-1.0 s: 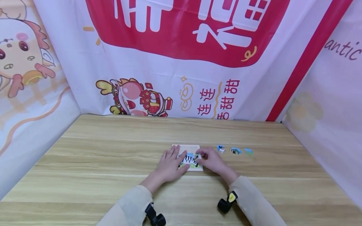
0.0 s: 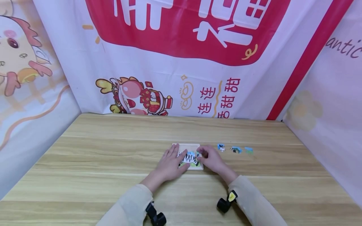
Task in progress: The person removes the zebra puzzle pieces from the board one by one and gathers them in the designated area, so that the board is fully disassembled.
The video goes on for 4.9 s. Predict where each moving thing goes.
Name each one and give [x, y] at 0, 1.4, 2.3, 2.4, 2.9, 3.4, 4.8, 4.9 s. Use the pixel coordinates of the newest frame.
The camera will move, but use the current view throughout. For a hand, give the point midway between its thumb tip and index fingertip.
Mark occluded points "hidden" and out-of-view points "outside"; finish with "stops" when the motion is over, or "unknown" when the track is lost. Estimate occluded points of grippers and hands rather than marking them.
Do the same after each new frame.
zebra rump puzzle piece, blue and green: [196, 156] [195, 153] [225, 148] [229, 149] [246, 153] [253, 159] [253, 164] [253, 164]
right hand: [194, 154] [195, 151] [224, 147] [228, 148] [245, 153] [253, 159] [253, 162] [253, 162]

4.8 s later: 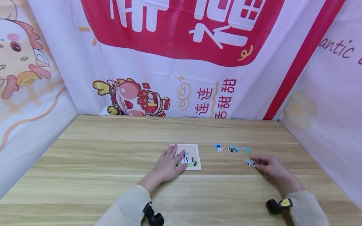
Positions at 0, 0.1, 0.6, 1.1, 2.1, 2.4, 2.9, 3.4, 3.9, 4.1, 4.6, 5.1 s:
right hand: [250, 161] [250, 161] [250, 154] [236, 149] [190, 148] [187, 150] [184, 155] stops

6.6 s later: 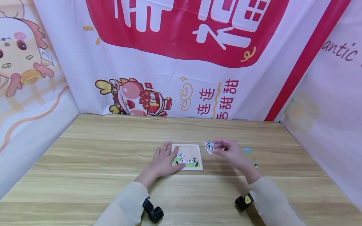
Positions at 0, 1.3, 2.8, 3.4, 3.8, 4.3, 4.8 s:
striped zebra body puzzle piece: [210, 147] [239, 159] [239, 162] stops
right hand: [209, 146] [238, 159] [238, 158] [239, 153] [233, 148] [209, 144] [185, 148]

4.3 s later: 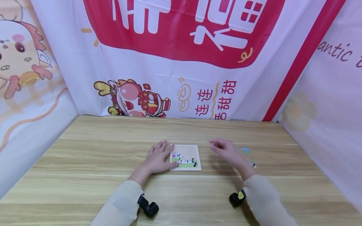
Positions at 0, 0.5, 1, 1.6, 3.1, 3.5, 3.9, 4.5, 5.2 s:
pink zebra muzzle puzzle piece: [177, 156] [177, 156] [177, 156] [177, 156] [178, 152] [185, 148] [195, 147] [217, 147] [223, 155]
right hand: [207, 144] [183, 149] [178, 154] [176, 156] [178, 153] [182, 148] [193, 146] [215, 147] [221, 155]

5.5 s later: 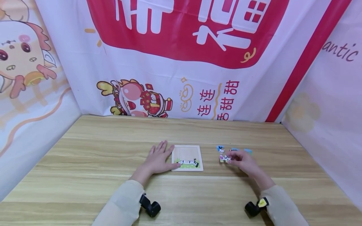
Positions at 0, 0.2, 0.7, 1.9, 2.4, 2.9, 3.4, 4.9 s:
right hand: [224, 158] [223, 159] [223, 160] [204, 153] [192, 161] [192, 162] [192, 162] [194, 159]

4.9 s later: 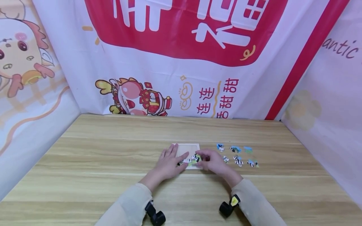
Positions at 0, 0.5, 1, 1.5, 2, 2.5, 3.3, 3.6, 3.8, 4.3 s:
green zebra hind leg puzzle piece: [196, 158] [209, 152] [235, 153] [252, 163] [259, 171] [260, 176] stops
right hand: [193, 158] [205, 151] [231, 152] [248, 162] [257, 171] [258, 175] [256, 176] [256, 176] [256, 175] [256, 163]

